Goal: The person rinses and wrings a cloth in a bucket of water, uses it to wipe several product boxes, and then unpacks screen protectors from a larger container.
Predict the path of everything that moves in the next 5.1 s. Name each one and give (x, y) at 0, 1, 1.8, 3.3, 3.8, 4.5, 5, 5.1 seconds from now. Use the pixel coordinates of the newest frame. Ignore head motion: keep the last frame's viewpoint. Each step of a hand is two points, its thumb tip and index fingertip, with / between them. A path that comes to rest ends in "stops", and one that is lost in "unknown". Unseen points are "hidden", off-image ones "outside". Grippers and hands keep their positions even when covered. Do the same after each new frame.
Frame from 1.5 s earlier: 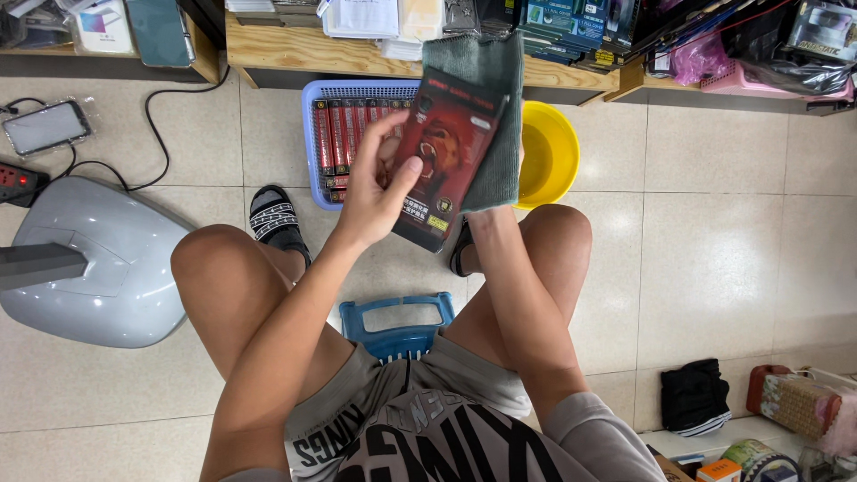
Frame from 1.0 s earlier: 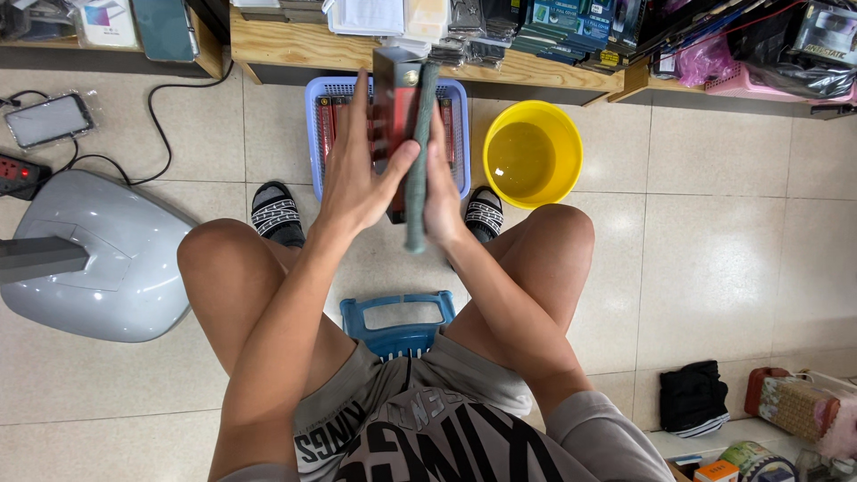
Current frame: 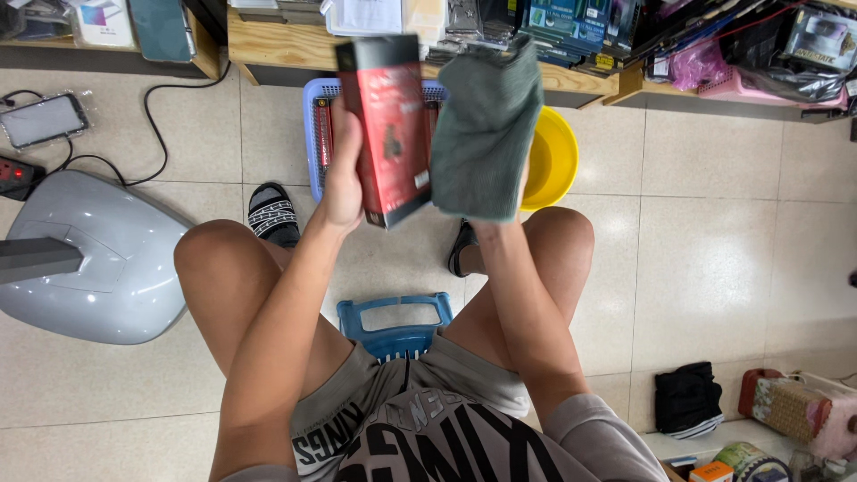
red and black product box: (388, 130) (432, 175) (418, 157) (380, 114) (357, 113) (385, 156) (433, 191) (430, 175)
grey-green cloth: (486, 131) (496, 114) (462, 136) (450, 136) (389, 145) (402, 165) (447, 116) (464, 119)
left hand: (376, 126)/(390, 88) (436, 187)/(430, 137) (416, 154)/(386, 90) (380, 121)/(313, 101) (352, 109)/(313, 84) (355, 135)/(369, 88) (454, 199)/(433, 126) (459, 210)/(421, 115)
right hand: (504, 127)/(466, 107) (523, 101)/(496, 99) (465, 127)/(485, 76) (487, 114)/(463, 97) (439, 169)/(417, 114) (394, 171)/(403, 110) (476, 96)/(475, 103) (500, 99)/(471, 100)

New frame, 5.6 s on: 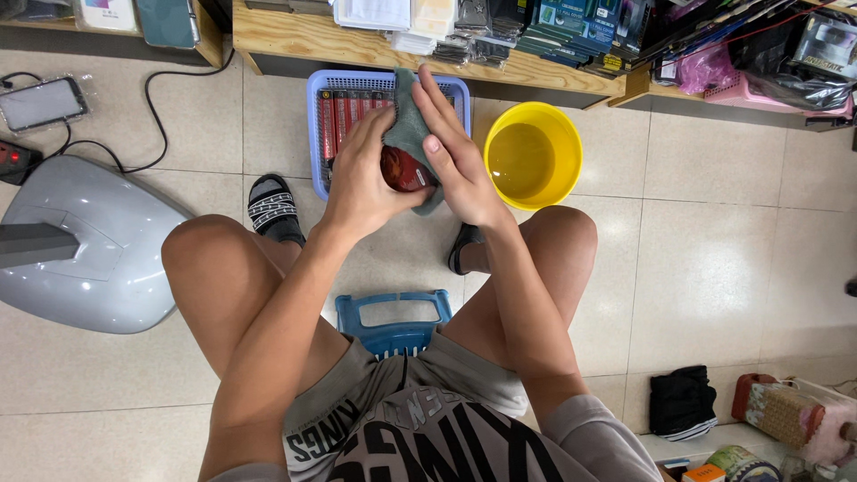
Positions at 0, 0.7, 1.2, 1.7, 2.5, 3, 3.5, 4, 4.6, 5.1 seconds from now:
red and black product box: (404, 166) (413, 164) (358, 150) (374, 166) (317, 88) (304, 75) (336, 90) (352, 107) (353, 110) (373, 111)
grey-green cloth: (410, 127) (456, 151) (378, 160) (389, 151) (425, 161) (380, 182) (506, 132) (447, 169) (434, 196) (434, 196)
left hand: (428, 184)/(393, 108) (444, 210)/(405, 103) (373, 105)/(327, 84) (319, 101)/(343, 99) (268, 74)/(232, 93) (256, 72)/(197, 58) (313, 75)/(258, 54) (346, 80)/(300, 65) (351, 82)/(304, 64) (384, 118)/(359, 86)
right hand: (425, 142)/(412, 88) (476, 103)/(419, 94) (380, 174)/(388, 108) (390, 168)/(406, 107) (468, 126)/(416, 113) (416, 158)/(390, 152) (529, 112)/(527, 100) (476, 176)/(479, 166) (425, 232)/(427, 210) (425, 148)/(426, 114)

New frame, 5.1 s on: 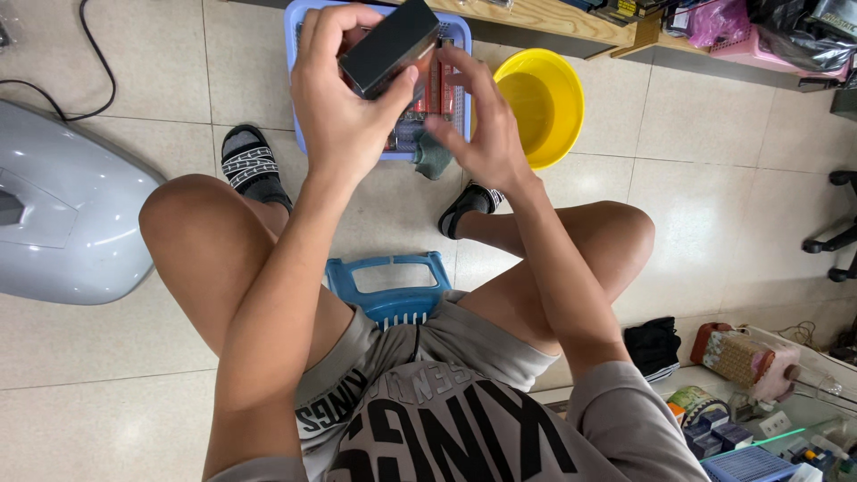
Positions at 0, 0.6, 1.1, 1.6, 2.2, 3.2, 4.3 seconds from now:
red and black product box: (392, 56) (445, 123) (432, 90) (420, 94) (436, 87) (433, 86) (414, 73)
left hand: (403, 65)/(377, 23) (478, 201)/(467, 57) (452, 117)/(443, 45) (437, 126)/(448, 57) (440, 124)/(430, 31) (439, 103)/(439, 42) (424, 113)/(411, 18)
right hand: (442, 104)/(444, 61) (430, 181)/(448, 76) (457, 108)/(460, 89) (448, 116)/(463, 99) (469, 102)/(453, 74) (450, 109)/(460, 82) (464, 99)/(462, 93)

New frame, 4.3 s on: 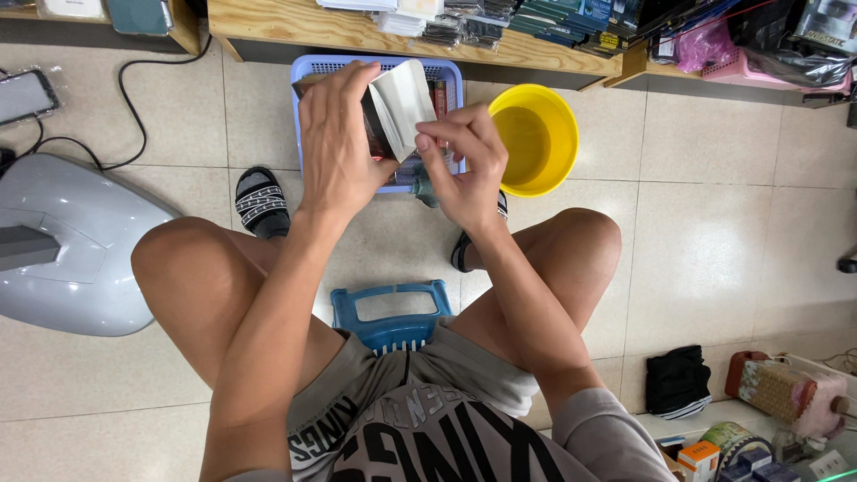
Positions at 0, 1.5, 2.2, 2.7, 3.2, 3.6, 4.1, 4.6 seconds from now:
red and black product box: (382, 112) (298, 146) (335, 104) (356, 127) (343, 154) (326, 119) (337, 131) (326, 121)
stack of white-sleeved screen protectors: hidden (394, 162) (482, 101) (513, 66) (508, 63) (485, 57) (463, 49) (435, 123)
left hand: (400, 148)/(374, 67) (358, 169)/(382, 119) (331, 144)/(311, 61) (374, 126)/(317, 82) (359, 123)/(312, 112) (345, 97)/(293, 82) (328, 73)/(301, 67) (442, 160)/(435, 118)
right hand: (424, 133)/(423, 128) (397, 146)/(391, 148) (520, 106)/(530, 98) (567, 81)/(562, 74) (561, 79)/(556, 80) (536, 70)/(536, 72) (508, 48)/(515, 56) (446, 106)/(455, 98)

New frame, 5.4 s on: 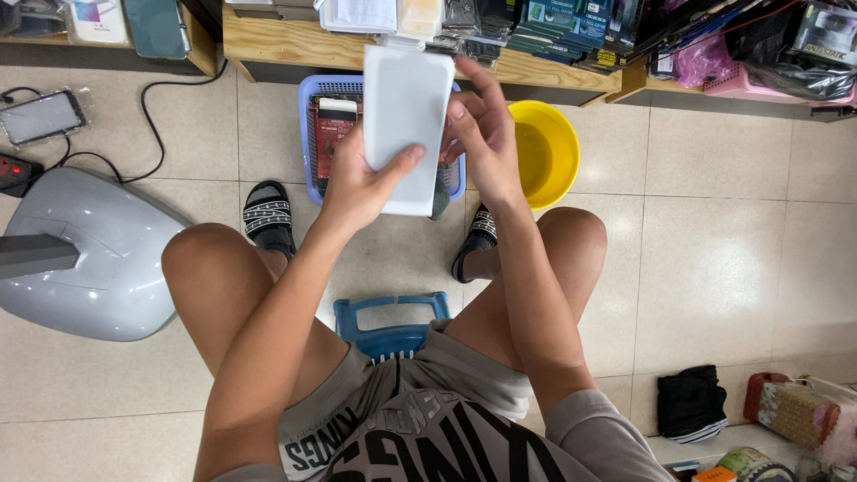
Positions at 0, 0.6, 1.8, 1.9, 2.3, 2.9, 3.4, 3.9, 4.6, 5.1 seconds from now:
stack of white-sleeved screen protectors: (406, 130) (393, 105) (248, 104) (249, 104) (270, 114) (299, 132) (278, 111) (239, 100) (279, 88) (366, 79)
white-sleeved screen protector: hidden hidden hidden hidden (341, 80) (331, 80) (361, 111) hidden hidden hidden
left hand: (422, 155)/(416, 126) (379, 101)/(383, 98) (239, 95)/(243, 77) (245, 94)/(242, 74) (279, 94)/(270, 74) (324, 92)/(352, 86) (261, 81)/(277, 60) (234, 95)/(248, 75) (277, 94)/(274, 73) (324, 86)/(337, 84)
right hand: (453, 107)/(465, 58) (408, 130)/(403, 114) (356, 156)/(355, 154) (360, 156)/(358, 153) (353, 106)/(351, 104) (339, 147)/(355, 106) (371, 124)/(368, 126) (325, 152)/(327, 157) (337, 135)/(350, 129) (331, 104)/(351, 78)

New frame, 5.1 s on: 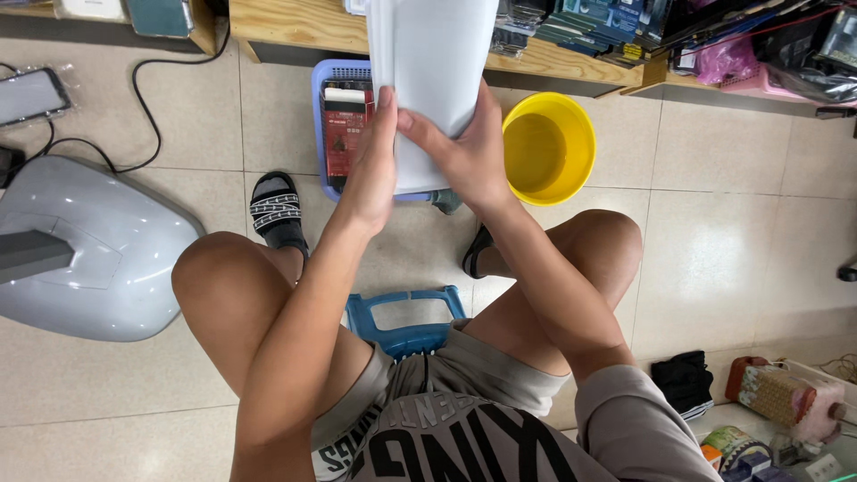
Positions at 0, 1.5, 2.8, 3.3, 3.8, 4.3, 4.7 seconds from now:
stack of white-sleeved screen protectors: (428, 87) (460, 91) (435, 87) (397, 101) (372, 113) (457, 117) (445, 95)
small bunch of white-sleeved screen protectors: hidden (566, 104) (517, 101) (540, 127) (536, 136) (505, 124) (529, 113)
left hand: (387, 96)/(382, 84) (453, 110)/(454, 83) (434, 102)/(438, 70) (396, 91)/(423, 108) (413, 118)/(410, 148) (441, 115)/(463, 98) (446, 111)/(433, 77)
right hand: (398, 118)/(415, 87) (582, 95)/(563, 96) (535, 107)/(510, 87) (551, 120)/(533, 116) (549, 123)/(537, 103) (511, 122)/(509, 106) (519, 124)/(534, 113)

